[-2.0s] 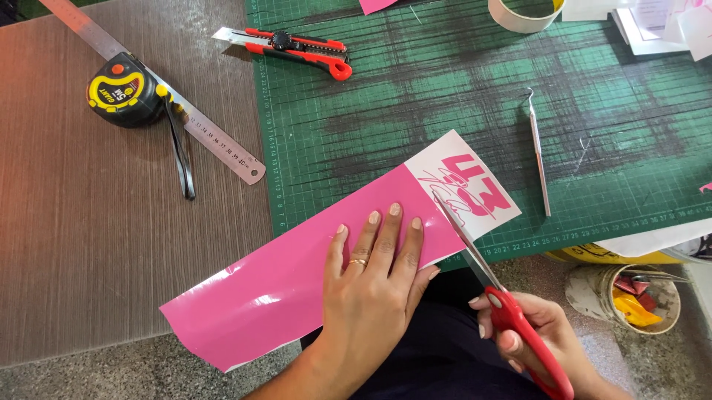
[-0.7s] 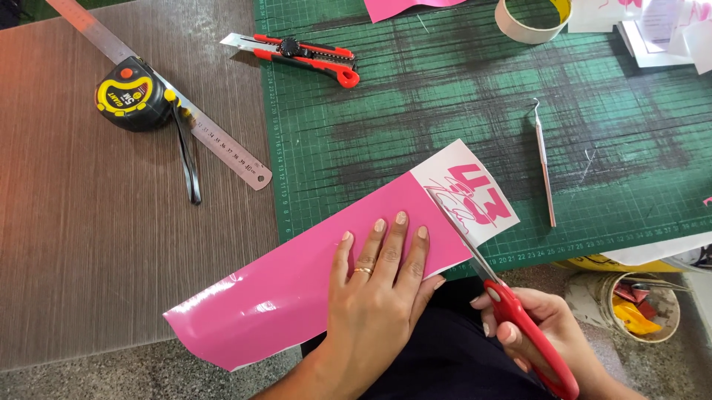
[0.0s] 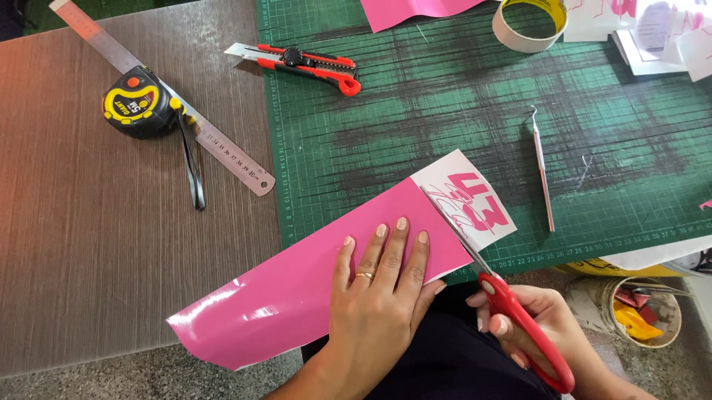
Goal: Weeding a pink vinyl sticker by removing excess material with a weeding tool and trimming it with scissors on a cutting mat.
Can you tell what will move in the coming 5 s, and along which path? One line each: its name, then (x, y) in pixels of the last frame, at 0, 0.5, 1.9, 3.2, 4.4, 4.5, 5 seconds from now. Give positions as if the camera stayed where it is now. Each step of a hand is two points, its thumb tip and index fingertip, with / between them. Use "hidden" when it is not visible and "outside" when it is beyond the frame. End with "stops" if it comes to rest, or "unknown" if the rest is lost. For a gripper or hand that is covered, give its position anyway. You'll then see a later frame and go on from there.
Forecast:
red-handled scissors: (491, 289) (484, 273) (636, 169) (640, 149) stops
white sticker with pink 43 and signature: (464, 200) (466, 199) (505, 201) stops
long glossy pink vinyl sheet: (317, 280) (319, 277) (346, 243) (505, 176) stops
left hand: (442, 279)/(424, 236) (443, 277)/(425, 236) (420, 237)/(419, 192) outside outside outside outside
right hand: (492, 320)/(469, 305) (479, 303)/(465, 299) (625, 194)/(615, 172) outside outside outside outside

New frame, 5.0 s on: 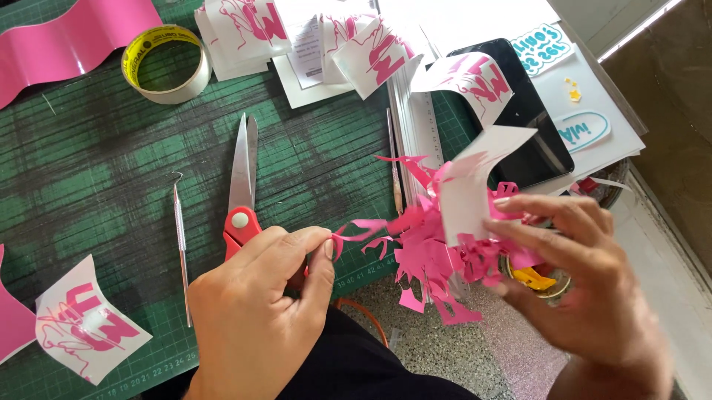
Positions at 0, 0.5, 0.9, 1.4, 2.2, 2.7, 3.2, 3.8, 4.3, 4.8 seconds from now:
partly weeded pink and white sticker: (476, 180) (476, 180) (463, 183) (479, 351) (537, 357) (611, 299) outside (579, 109) (559, 118) (559, 118)
small jagged pink vinyl scrap: (362, 230) (341, 239) (327, 234) (331, 256) (343, 257) (312, 211) (334, 230) (330, 222) (334, 217) (336, 217)
left hand: (322, 238)/(328, 238) (304, 239)/(305, 209) (291, 232)/(288, 203) (284, 240)/(297, 224) (285, 250)/(304, 240) (294, 231)/(304, 220) (325, 238)/(308, 225) (283, 233)/(304, 216) (324, 231)/(306, 218) (308, 228)/(310, 220)
right hand: (488, 285)/(492, 225) (580, 313)/(552, 260) (501, 147)/(517, 125) (497, 375)/(510, 367) outside unknown

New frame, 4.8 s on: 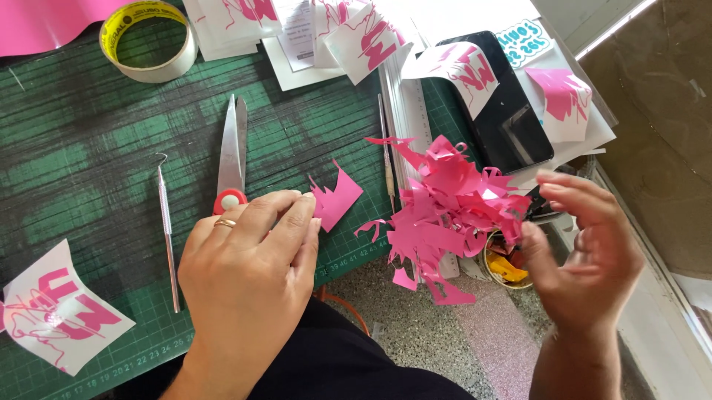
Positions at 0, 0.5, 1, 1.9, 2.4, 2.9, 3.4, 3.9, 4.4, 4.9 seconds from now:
clump of pink vinyl scraps: (447, 211) (447, 211) (447, 211) (447, 211) (458, 204) (469, 194) (471, 191) (461, 202) (483, 203) (457, 171)
small jagged pink vinyl scrap: (336, 198) (334, 188) (340, 193) (338, 203) (342, 237) (341, 257) (337, 254) hidden hidden hidden
left hand: (308, 208)/(310, 201) (320, 217)/(317, 202) (312, 232)/(321, 211) (329, 234)/(320, 224) (472, 330)/(432, 268) (479, 328)/(437, 260) (473, 320)/(428, 266) (454, 269)/(437, 240) (444, 217)/(454, 206) (445, 208)/(435, 197)
right hand: (523, 219)/(543, 190) (511, 226)/(472, 233) (499, 230)/(468, 241) (464, 179)/(465, 184) (475, 159)/(474, 157) (487, 125)/(492, 115) (524, 110)/(516, 102) (504, 221)/(481, 177) (548, 322)/(556, 320) (447, 268)/(453, 281)

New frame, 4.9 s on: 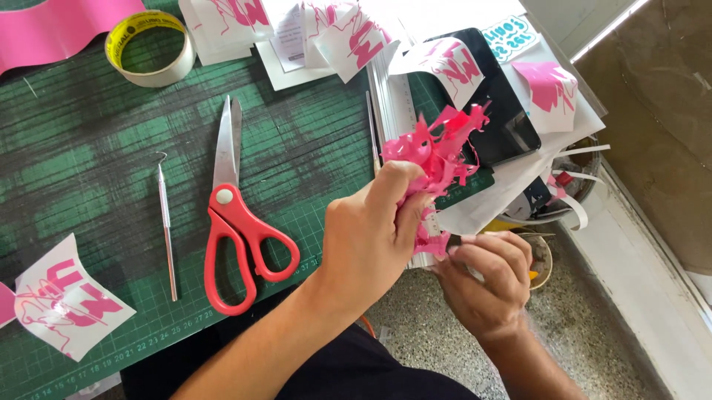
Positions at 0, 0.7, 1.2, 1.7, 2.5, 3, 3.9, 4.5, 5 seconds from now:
clump of pink vinyl scraps: (436, 156) (559, 396) (437, 315) (423, 308) (439, 335) (472, 359) (451, 333) (449, 328) (412, 304)
left hand: (427, 192)/(415, 181) outside (420, 367)/(434, 374) (413, 359)/(423, 364) (401, 324)/(417, 319) (369, 397)/(454, 344) outside outside/(426, 396) outside/(372, 312)
right hand: (435, 253)/(440, 266) (481, 249)/(482, 247) (425, 223)/(411, 208) (411, 222)/(410, 219) (454, 346)/(455, 341) (491, 395)/(518, 326) outside/(463, 391) (449, 381)/(504, 349) outside

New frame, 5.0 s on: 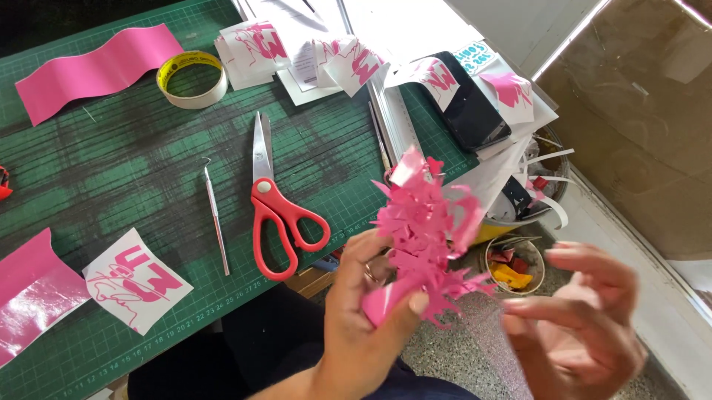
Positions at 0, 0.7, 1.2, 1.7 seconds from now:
clump of pink vinyl scraps: (425, 239) (448, 261) (454, 262) (440, 270)
left hand: (422, 298)/(398, 232) (422, 292)/(407, 253) (447, 313)/(415, 241) (445, 311)/(422, 238)
right hand: (508, 311)/(517, 300) (538, 290)/(555, 290) (526, 261)/(514, 273) (468, 295)/(461, 293)

